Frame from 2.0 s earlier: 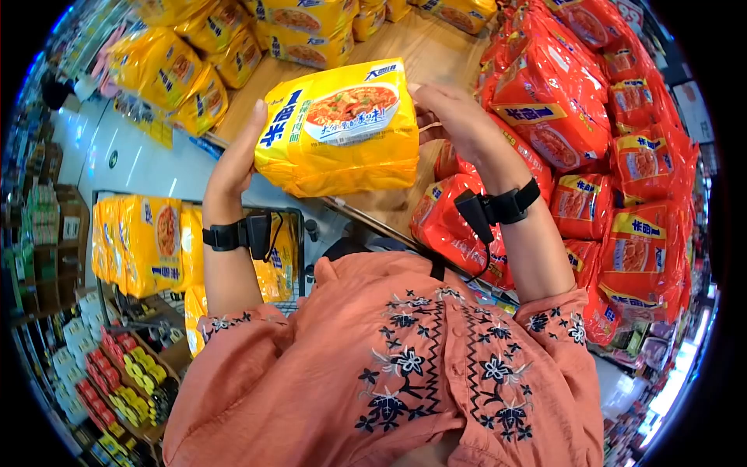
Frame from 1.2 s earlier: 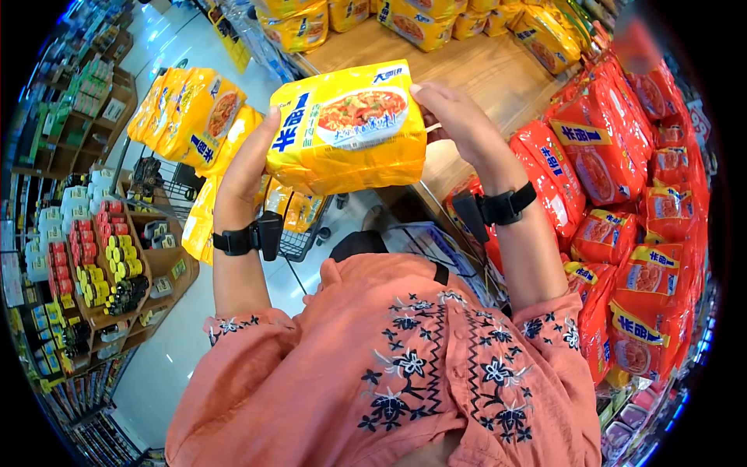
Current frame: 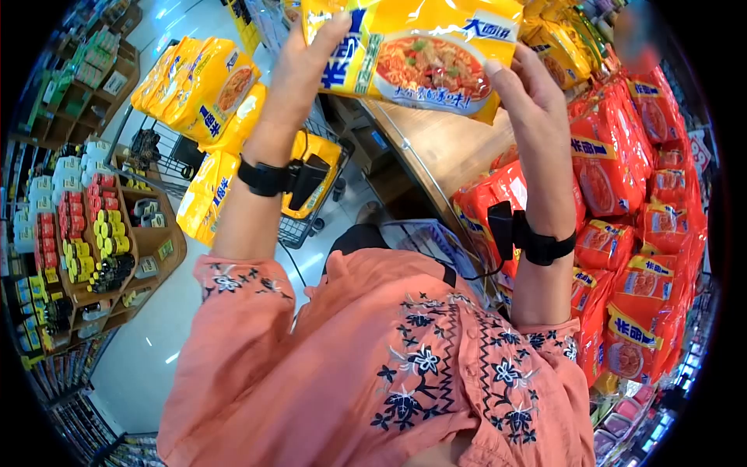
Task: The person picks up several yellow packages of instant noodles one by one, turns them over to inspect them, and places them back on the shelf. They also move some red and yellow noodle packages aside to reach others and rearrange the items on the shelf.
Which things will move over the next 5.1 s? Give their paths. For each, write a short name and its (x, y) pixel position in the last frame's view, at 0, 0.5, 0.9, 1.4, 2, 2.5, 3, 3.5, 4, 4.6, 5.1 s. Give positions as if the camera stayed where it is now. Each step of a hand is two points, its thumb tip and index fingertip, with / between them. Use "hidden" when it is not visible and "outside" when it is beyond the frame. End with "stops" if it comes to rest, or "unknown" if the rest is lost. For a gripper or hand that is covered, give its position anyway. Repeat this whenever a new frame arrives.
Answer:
yellow instant noodle multipack: (414, 53) (421, 58) (258, 187) (263, 183) (288, 152) (283, 140) (288, 140) stops
left hand: (339, 24)/(343, 18) outside (206, 251)/(190, 227) (260, 226)/(235, 214) (298, 198)/(271, 185) (294, 179)/(272, 168) (311, 203)/(289, 201) (406, 121)/(403, 126) (564, 41)/(557, 43) (574, 59)/(573, 52) (574, 55)/(570, 54)
right hand: (495, 64)/(491, 41) (559, 74)/(542, 47) (339, 153)/(332, 136) (313, 154)/(307, 131) (325, 134)/(324, 123) (316, 124)/(313, 111) (336, 127)/(343, 114) (443, 106)/(444, 89) (565, 130)/(563, 117) (561, 136)/(555, 129) (560, 133)/(551, 128)

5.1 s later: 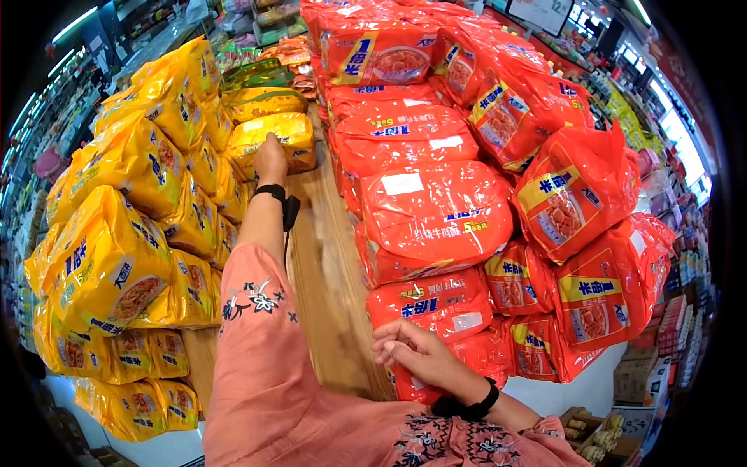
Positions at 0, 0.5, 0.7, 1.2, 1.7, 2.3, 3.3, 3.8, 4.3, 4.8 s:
yellow instant noodle multipack: (272, 144) (283, 175) (288, 218) (302, 339) (320, 389) (318, 377) outside outside outside outside
left hand: (277, 142)/(274, 145) (279, 181)/(275, 179) (284, 235)/(281, 232) (315, 378)/(311, 375) (359, 424)/(351, 422) (274, 432)/(276, 404) outside outside outside (240, 450)/(236, 433)
right hand: (389, 345)/(376, 337) (393, 356)/(380, 350) (390, 372)/(376, 367) (394, 420)/(379, 416) (392, 428)/(379, 424) (346, 377)/(344, 345) outside outside outside (396, 463)/(380, 448)

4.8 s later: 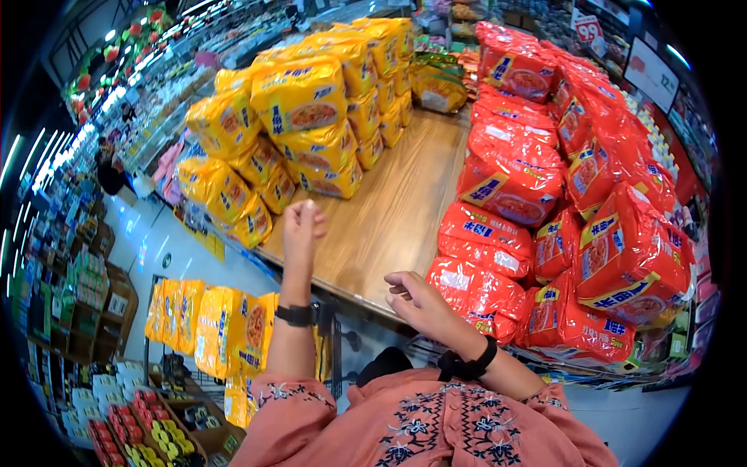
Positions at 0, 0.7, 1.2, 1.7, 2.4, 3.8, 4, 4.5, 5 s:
yellow instant noodle multipack: (299, 97) (307, 93) (305, 86) (296, 243) (308, 415) (308, 413) (315, 412) (315, 398) (316, 400)
left hand: (306, 202)/(310, 204) (276, 66)/(276, 62) (267, 52)/(267, 48) unknown
right hand: (390, 298)/(389, 278) (360, 227)/(361, 217) (372, 209)/(370, 204) unknown

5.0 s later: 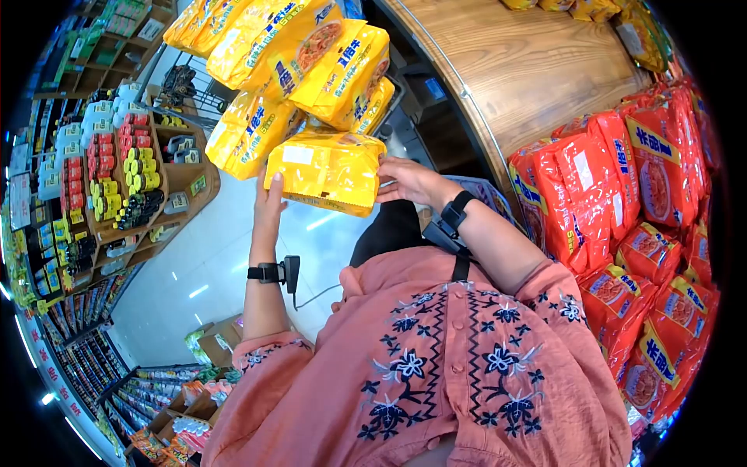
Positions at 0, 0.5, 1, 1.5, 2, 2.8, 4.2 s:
left hand: (277, 174)/(269, 166) (277, 160)/(266, 149) (279, 164)/(266, 161) (282, 164)/(263, 159) (278, 170)/(269, 169) (279, 191)/(279, 195) (276, 184)/(283, 186)
right hand: (376, 169)/(367, 166) (353, 186)/(347, 186) (348, 179)/(347, 189) (345, 190)/(346, 193) (355, 185)/(352, 189) (346, 161)/(350, 150) (384, 81)/(386, 83)

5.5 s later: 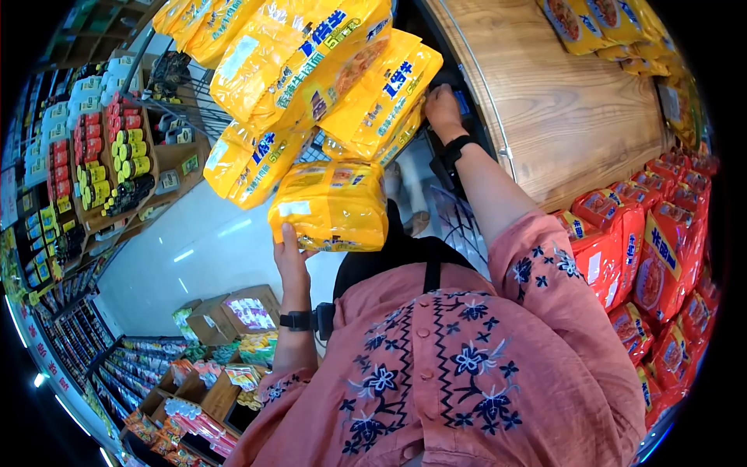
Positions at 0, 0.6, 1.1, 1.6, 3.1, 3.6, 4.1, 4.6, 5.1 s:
yellow instant noodle multipack: (329, 207) (333, 210) (309, 211) (309, 206) (320, 206) stops
left hand: (285, 225)/(289, 217) (289, 232)/(295, 224) (279, 248)/(293, 232) (285, 249)/(298, 235) (387, 234)/(372, 245) (630, 29)/(619, 40) unknown
right hand: (430, 95)/(434, 95) (373, 178)/(373, 184) (319, 197)/(324, 179) (350, 203)/(356, 170) (466, 221)/(471, 206) (561, 225)/(555, 204) (598, 231)/(588, 210) (598, 230)/(585, 211) (609, 241)/(596, 213)

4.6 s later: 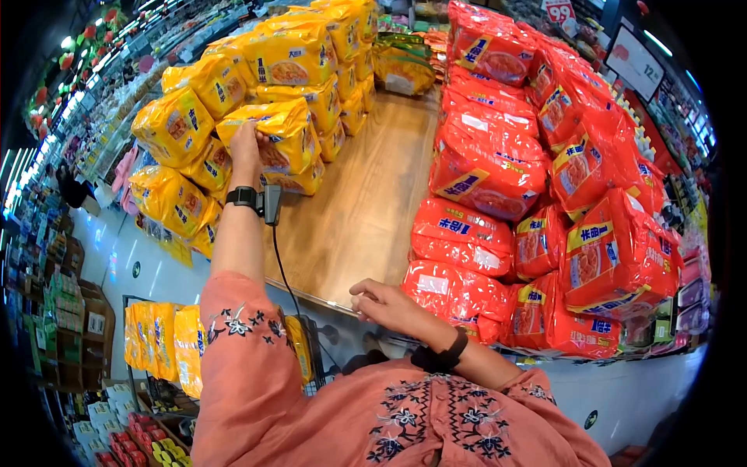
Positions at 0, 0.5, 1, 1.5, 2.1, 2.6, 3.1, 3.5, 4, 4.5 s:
yellow instant noodle multipack: (270, 137) (275, 247) (225, 435) (228, 434) (230, 422) stops
left hand: (253, 121)/(256, 130) (217, 263)/(226, 272) outside (229, 462)/(230, 455) (235, 449)/(240, 445) outside/(263, 461) (326, 421)/(335, 419) (316, 413)/(320, 408) (324, 410)/(317, 404) (300, 408)/(302, 402)
right hand: (355, 298)/(352, 294) (357, 298)/(347, 293) (323, 377)/(316, 373) (326, 381)/(322, 380) (330, 361)/(328, 362) (341, 347)/(337, 350) (331, 359)/(330, 358) (317, 340)/(314, 327) (300, 324)/(300, 310) (292, 323)/(292, 312)

